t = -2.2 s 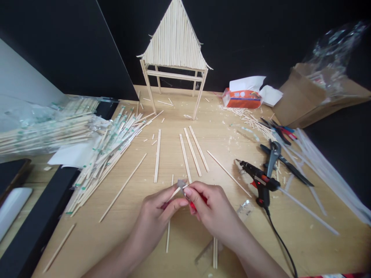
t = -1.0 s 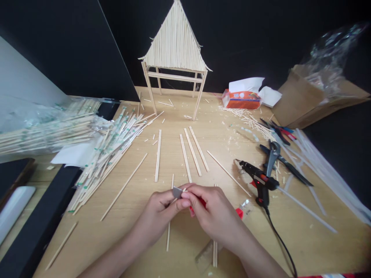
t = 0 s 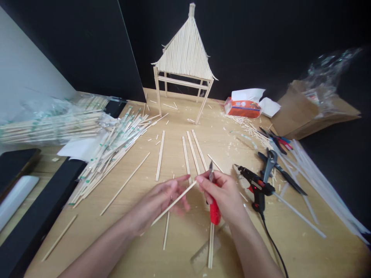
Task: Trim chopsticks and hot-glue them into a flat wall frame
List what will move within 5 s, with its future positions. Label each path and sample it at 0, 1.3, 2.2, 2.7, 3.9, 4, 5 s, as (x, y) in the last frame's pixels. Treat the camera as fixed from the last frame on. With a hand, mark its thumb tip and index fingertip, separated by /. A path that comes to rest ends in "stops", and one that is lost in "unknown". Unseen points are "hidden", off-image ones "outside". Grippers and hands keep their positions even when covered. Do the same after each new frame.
red utility knife: (214, 202) (210, 212) (205, 217) (208, 213) (203, 203) (198, 206) (196, 206)
wooden chopstick: (173, 204) (161, 170) (177, 198) (180, 221) (160, 200) (158, 198) (171, 198)
left hand: (179, 181)/(191, 179) (155, 163)/(154, 154) (179, 181)/(178, 167) (188, 197)/(192, 184) (171, 173)/(176, 170) (167, 171)/(172, 167) (184, 189)/(190, 192)
right hand: (198, 177)/(199, 182) (192, 183)/(192, 188) (178, 208)/(184, 199) (186, 187)/(192, 184) (183, 199)/(188, 198) (178, 205)/(184, 205) (187, 189)/(188, 203)

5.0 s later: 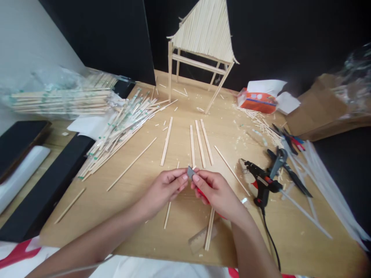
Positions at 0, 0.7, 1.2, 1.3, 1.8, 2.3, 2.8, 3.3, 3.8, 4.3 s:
red utility knife: (201, 192) (208, 187) (207, 188) (207, 188) (204, 186) (201, 189) (201, 191) (202, 189) (223, 189) (236, 187)
wooden chopstick: (177, 182) (180, 185) (178, 184) (178, 184) (180, 181) (180, 183) (181, 183) (178, 183) (181, 176) (190, 167)
left hand: (191, 175)/(196, 179) (196, 184)/(203, 193) (192, 184)/(197, 192) (191, 184)/(194, 192) (191, 180)/(197, 174) (193, 182)/(198, 191) (193, 182)/(193, 193) (189, 180)/(189, 192) (191, 176)/(196, 173) (174, 155)/(182, 155)
right hand: (194, 175)/(194, 189) (196, 178)/(196, 192) (194, 179)/(196, 195) (193, 179)/(195, 195) (198, 174)/(196, 188) (194, 178)/(195, 194) (194, 178)/(194, 192) (194, 177)/(192, 192) (218, 161)/(209, 169) (228, 158)/(226, 162)

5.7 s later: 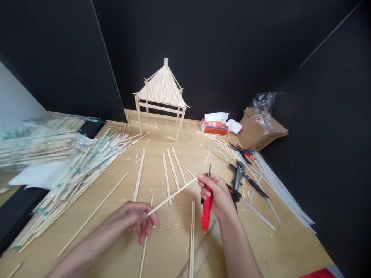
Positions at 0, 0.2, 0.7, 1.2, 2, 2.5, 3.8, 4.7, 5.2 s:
red utility knife: (207, 205) (194, 217) (173, 220) (176, 218) (186, 217) (182, 226) (180, 219) stops
wooden chopstick: (172, 196) (145, 242) (148, 213) (152, 219) (135, 241) (128, 220) (144, 235) (151, 229) (153, 227)
left hand: (152, 210)/(156, 226) (160, 213)/(168, 217) (158, 208)/(168, 202) (163, 219)/(172, 206) (154, 203)/(167, 201) (133, 187)/(142, 177) (150, 199)/(158, 190) (167, 223)/(175, 222) (167, 223)/(175, 227)
right hand: (200, 176)/(203, 182) (178, 195)/(181, 197) (167, 204)/(165, 221) (162, 215)/(167, 231) (175, 194)/(172, 208) (168, 201)/(171, 217) (159, 212)/(169, 210) (164, 217)/(166, 234) (166, 215)/(172, 232)

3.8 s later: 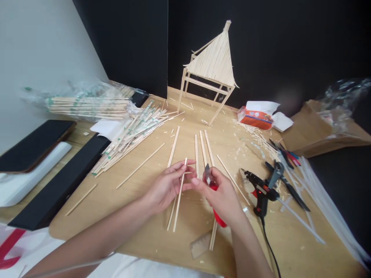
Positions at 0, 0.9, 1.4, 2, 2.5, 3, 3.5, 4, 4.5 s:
wooden chopstick: (180, 195) (188, 192) (189, 190) (186, 187) (186, 188) (186, 188) (176, 190) (185, 184) (186, 183)
left hand: (188, 168)/(195, 162) (204, 191)/(209, 194) (203, 191)/(208, 198) (200, 189)/(203, 199) (200, 189)/(204, 191) (197, 188)/(205, 189) (192, 187)/(195, 194) (199, 185)/(202, 174) (201, 186)/(201, 194)
right hand: (195, 180)/(203, 183) (201, 186)/(200, 200) (202, 185)/(206, 201) (202, 184)/(202, 199) (200, 184)/(202, 201) (200, 184)/(200, 199) stops

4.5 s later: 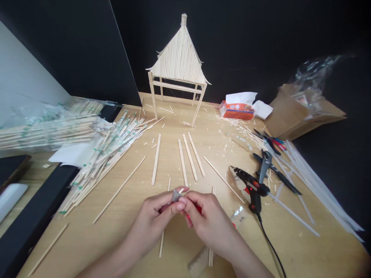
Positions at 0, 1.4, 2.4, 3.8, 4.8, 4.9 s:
left hand: (184, 204)/(186, 213) (178, 196)/(186, 184) (181, 204)/(190, 203) (185, 204)/(193, 206) (184, 209)/(189, 204) (184, 209)/(189, 200)
right hand: (183, 199)/(185, 217) (181, 199)/(177, 208) (182, 201)/(184, 213) stops

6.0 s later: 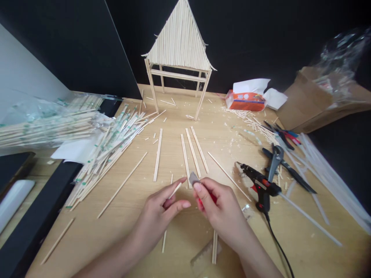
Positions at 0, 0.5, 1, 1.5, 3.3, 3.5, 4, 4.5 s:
red utility knife: (206, 199) (201, 205) (200, 206) (203, 208) (215, 168) (212, 182) stops
wooden chopstick: (170, 197) (172, 205) (168, 207) (172, 206) (141, 235) (141, 234) (144, 234) (121, 233)
wooden chopstick: (168, 213) (168, 213) (168, 213) (168, 213) (168, 213) (168, 213) (184, 203) (151, 238)
left hand: (187, 202)/(185, 182) (189, 205)/(193, 188) (184, 202)/(190, 213) (184, 206)/(190, 183) (145, 200)/(151, 192) (150, 196)/(153, 188) (152, 198)/(151, 190) (122, 197)/(125, 187)
right hand: (195, 187)/(195, 202) (185, 197)/(183, 211) (186, 198)/(187, 214) (185, 198)/(190, 215) (201, 129)/(206, 123) (198, 150)/(196, 150) (180, 187)/(180, 189) (148, 240)/(146, 245)

